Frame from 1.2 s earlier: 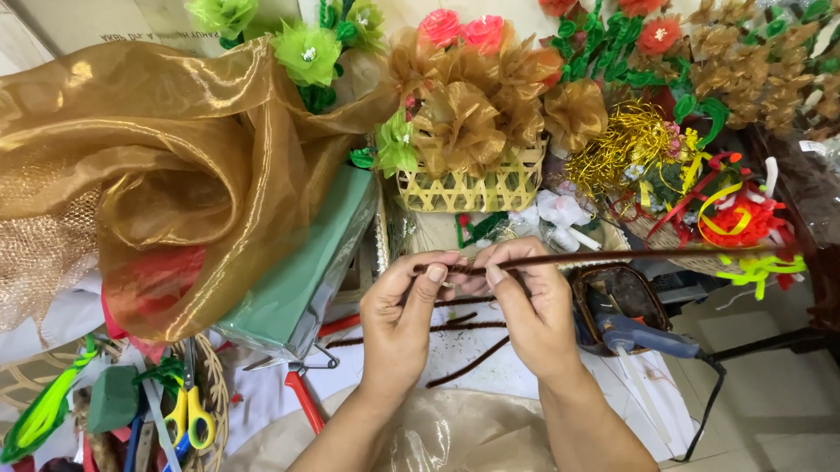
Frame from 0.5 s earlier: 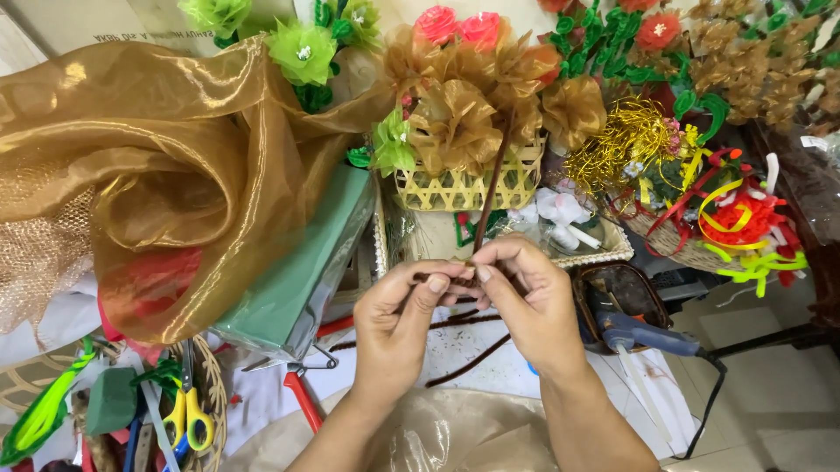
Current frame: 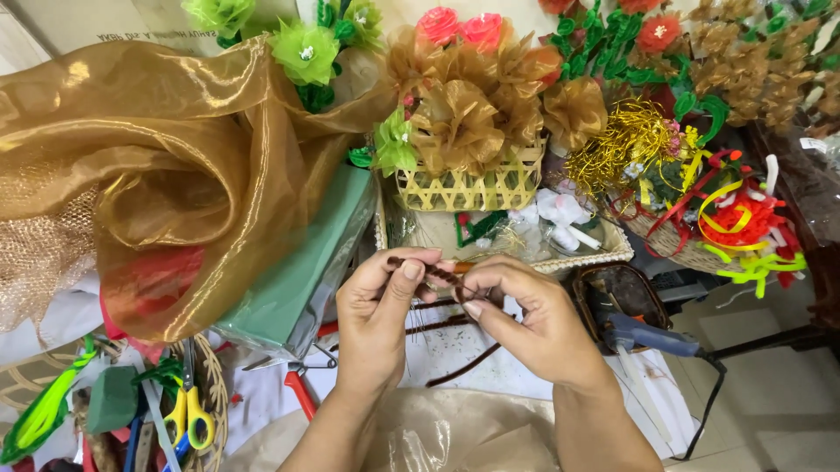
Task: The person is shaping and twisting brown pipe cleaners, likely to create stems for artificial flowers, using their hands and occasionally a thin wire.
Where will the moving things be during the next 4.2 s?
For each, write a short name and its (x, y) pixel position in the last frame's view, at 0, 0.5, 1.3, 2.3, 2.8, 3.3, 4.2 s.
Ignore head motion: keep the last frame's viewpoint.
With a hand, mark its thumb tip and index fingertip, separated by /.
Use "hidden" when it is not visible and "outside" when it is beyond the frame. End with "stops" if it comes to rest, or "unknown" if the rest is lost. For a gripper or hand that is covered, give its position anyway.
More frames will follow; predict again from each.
right hand: (469, 303)/(465, 292) (466, 304)/(462, 288) (468, 300)/(466, 279) (481, 279)/(462, 275) (481, 277)/(490, 265) (473, 292)/(467, 278) (479, 291)/(471, 290)

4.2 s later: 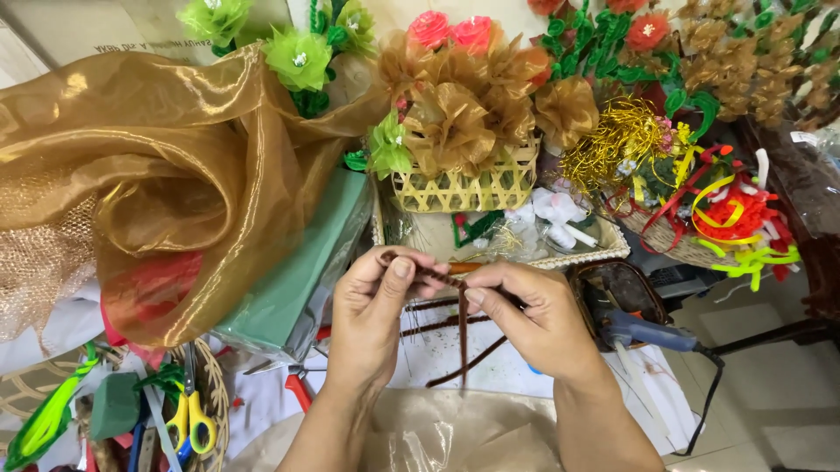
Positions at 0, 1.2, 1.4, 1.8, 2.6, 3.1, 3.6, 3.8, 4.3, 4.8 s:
left hand: (408, 262)/(430, 262) (432, 271)/(450, 273) (432, 260)/(449, 265) (434, 267)/(452, 273) (427, 265)/(445, 263) (425, 261)/(444, 260) (441, 273)/(455, 275) (438, 270)/(452, 269) (413, 258)/(433, 257) (428, 267)/(445, 268)
right hand: (472, 292)/(465, 291) (463, 299)/(458, 284) (452, 296)/(454, 279) (474, 273)/(459, 285) (478, 290)/(458, 283) (455, 302)/(457, 288) (477, 274)/(496, 272) (473, 274)/(478, 269) (467, 299)/(453, 287) (484, 277)/(476, 298)

